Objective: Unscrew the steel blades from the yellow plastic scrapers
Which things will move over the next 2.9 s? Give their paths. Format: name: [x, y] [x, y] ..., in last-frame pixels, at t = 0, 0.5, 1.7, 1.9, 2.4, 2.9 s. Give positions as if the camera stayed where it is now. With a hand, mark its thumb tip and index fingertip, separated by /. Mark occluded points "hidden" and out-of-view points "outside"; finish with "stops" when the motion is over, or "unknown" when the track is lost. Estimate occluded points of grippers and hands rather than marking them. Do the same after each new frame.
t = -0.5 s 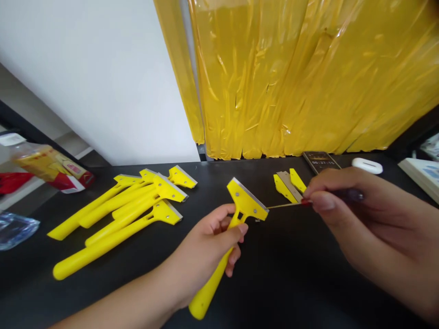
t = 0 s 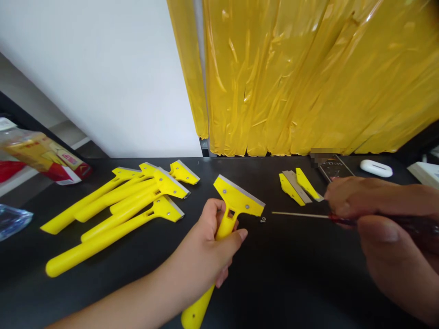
small screwdriver with red and dark handle: [336, 211] [333, 219] [299, 206] [295, 204] [300, 210] [301, 209]
yellow plastic scraper: [219, 245] [214, 256] [218, 245] stops
left hand: [250, 227]/[234, 223] [247, 214]/[237, 236] [238, 206]/[238, 229] [239, 206]/[236, 228] [243, 212]/[240, 227] [242, 212]/[238, 227]

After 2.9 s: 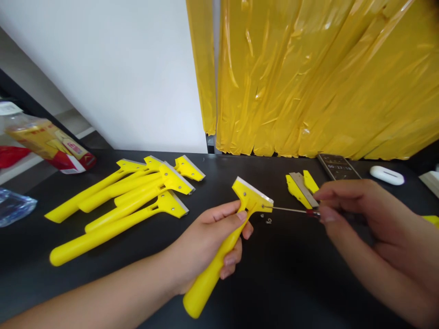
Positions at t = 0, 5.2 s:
yellow plastic scraper: [226, 245] [231, 258]
left hand: [251, 212]/[246, 227] [262, 225]/[252, 246]

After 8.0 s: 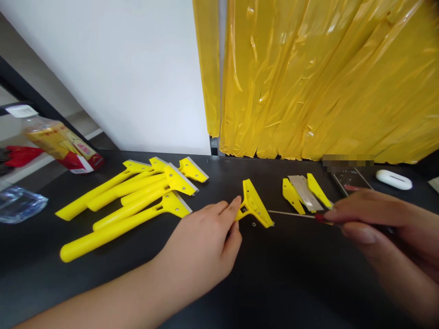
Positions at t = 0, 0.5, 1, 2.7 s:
yellow plastic scraper: [233, 219] [234, 220] [238, 222] [404, 260]
left hand: [234, 224]/[242, 199] [234, 224]/[242, 200] [253, 228]/[255, 200] [278, 289]/[287, 249]

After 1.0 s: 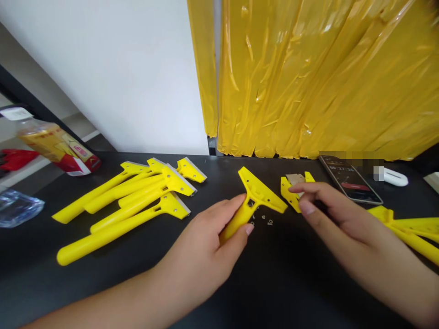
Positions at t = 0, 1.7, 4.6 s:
yellow plastic scraper: [237, 222] [399, 257] [399, 257]
left hand: [251, 227]/[253, 200] [277, 287]/[285, 247] [275, 289]/[285, 248]

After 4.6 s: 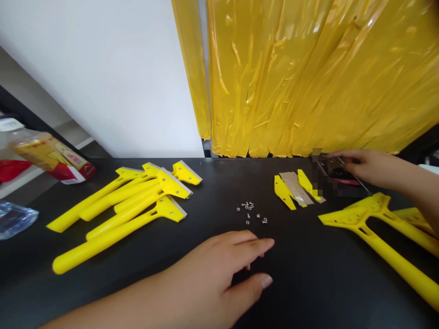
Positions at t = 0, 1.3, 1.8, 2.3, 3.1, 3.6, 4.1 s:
right hand: [333, 162]/[334, 157] [339, 160]/[333, 161] [340, 159]/[333, 161] [331, 161]/[331, 154] [338, 165]/[323, 154] [336, 163]/[332, 152] [336, 156]/[333, 153]

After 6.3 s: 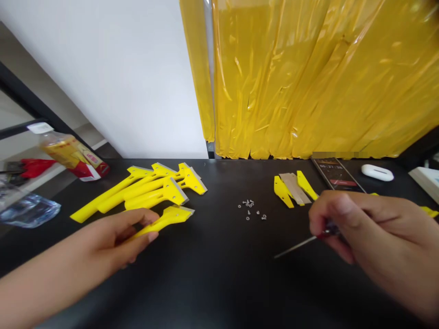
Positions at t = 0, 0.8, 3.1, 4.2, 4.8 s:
small screwdriver with red and dark handle: hidden [315, 217] [296, 220] [292, 215] [290, 213]
yellow plastic scraper: [162, 228] [224, 235] [219, 237] [218, 238] [218, 242]

